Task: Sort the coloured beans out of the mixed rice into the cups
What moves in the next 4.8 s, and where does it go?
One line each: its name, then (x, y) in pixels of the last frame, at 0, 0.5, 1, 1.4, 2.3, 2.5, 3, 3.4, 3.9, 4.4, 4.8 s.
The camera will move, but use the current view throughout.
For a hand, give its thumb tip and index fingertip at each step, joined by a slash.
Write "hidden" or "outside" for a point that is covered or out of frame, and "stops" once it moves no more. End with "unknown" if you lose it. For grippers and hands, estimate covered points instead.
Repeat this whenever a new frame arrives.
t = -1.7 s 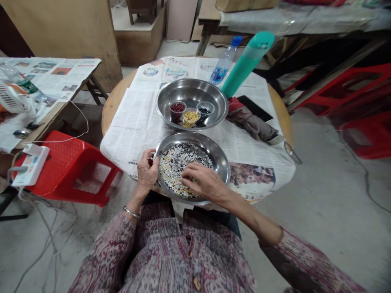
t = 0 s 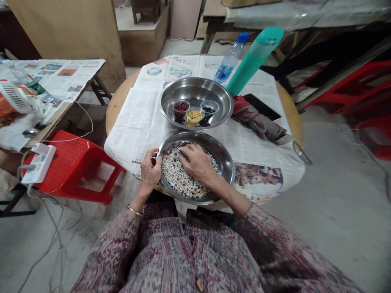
left hand: (159, 157)/(160, 151) (159, 158)/(160, 152) (158, 157)/(159, 152) (171, 168)/(172, 158) (180, 171)/(186, 164) (182, 165)/(189, 157) (179, 170)/(185, 159) (178, 169)/(185, 157) (185, 167)/(192, 160) (188, 168)/(199, 163) (197, 169)/(208, 166)
right hand: (180, 157)/(177, 153) (167, 174)/(166, 175) (193, 169)/(189, 170) (199, 180)/(206, 177) (190, 176)/(184, 173) (193, 169)/(186, 164) (203, 169)/(199, 164) (206, 175)/(199, 163) (195, 172)/(190, 162) (196, 173)/(188, 163) (199, 171)/(191, 165)

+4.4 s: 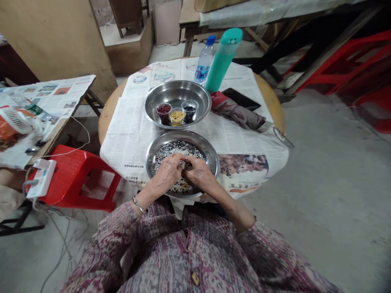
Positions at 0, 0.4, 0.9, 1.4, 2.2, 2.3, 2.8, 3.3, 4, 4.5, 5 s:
handful of mixed rice and beans: hidden hidden hidden hidden hidden hidden (180, 164) (187, 163) (191, 158) (197, 156) (198, 155)
left hand: (177, 166)/(185, 160) (183, 166)/(191, 161) (179, 183)/(183, 173) (174, 184)/(174, 166) (172, 175)/(177, 164) (173, 174)/(178, 163) (176, 170)/(178, 160) (182, 163)/(189, 157) (187, 190)/(182, 162) (187, 175)/(194, 161) (183, 187)/(189, 157)
right hand: (185, 170)/(177, 162) (186, 167)/(179, 163) (186, 166)/(181, 165) (189, 161)/(180, 156) (188, 170)/(178, 162) (188, 169)/(179, 162) (181, 160)/(182, 168) (182, 145)/(180, 153) (190, 146)/(185, 145) (198, 145)/(193, 143) (199, 142)/(195, 140)

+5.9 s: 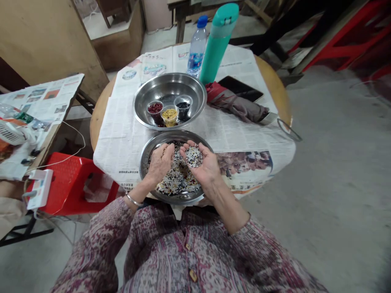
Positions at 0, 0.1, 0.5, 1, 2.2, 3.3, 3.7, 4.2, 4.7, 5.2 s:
handful of mixed rice and beans: (194, 156) (188, 159) (186, 160) (183, 162) hidden hidden hidden hidden hidden hidden
left hand: (174, 145)/(173, 156) (176, 139)/(180, 152) (188, 147)/(191, 158) (164, 147)/(174, 142) unknown
right hand: (196, 144)/(192, 141) (190, 146)/(185, 144) (184, 150)/(182, 150) (186, 147)/(181, 146) (178, 144)/(172, 142) (166, 170)/(162, 159) (188, 166)/(186, 160) (196, 167)/(189, 155) (195, 167)/(186, 157) (192, 167)/(186, 164)

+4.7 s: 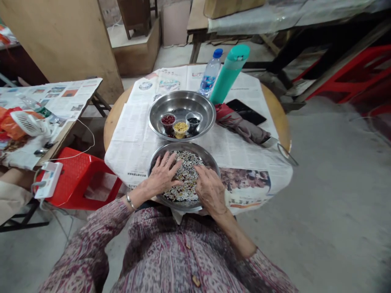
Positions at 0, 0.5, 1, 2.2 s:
left hand: (181, 183)/(181, 162) (175, 195)/(175, 193) (189, 177)/(192, 176) (192, 194)/(194, 194)

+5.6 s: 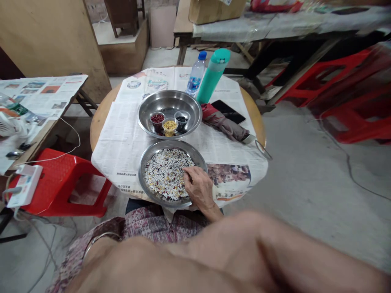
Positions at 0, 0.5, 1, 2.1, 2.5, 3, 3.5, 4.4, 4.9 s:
right hand: (187, 173)/(181, 170) (187, 174)/(181, 171) (186, 173)/(181, 171) (167, 171)/(162, 170) (161, 168)/(159, 169) (155, 167)/(150, 168) (165, 170)/(161, 170) (176, 165)/(174, 165) (173, 165)/(172, 165)

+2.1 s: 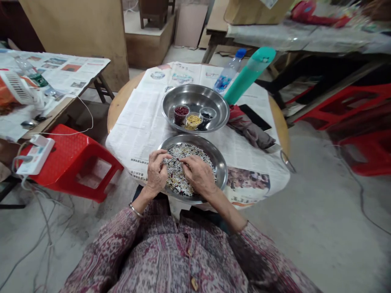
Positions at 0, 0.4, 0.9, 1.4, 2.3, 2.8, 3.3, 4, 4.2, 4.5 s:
left hand: (162, 165)/(171, 159) (164, 164)/(169, 159) (163, 163)/(165, 153) (163, 163)/(166, 155) (164, 163)/(168, 156) (164, 162)/(169, 158) stops
right hand: (183, 164)/(178, 162) (177, 160)/(174, 161) (171, 158)/(166, 158) (181, 162)/(176, 162) (194, 159)/(190, 159) (192, 158)/(189, 159) (200, 170)/(196, 170) (193, 177)/(188, 178) (191, 177)/(187, 176) (190, 176)/(185, 174)

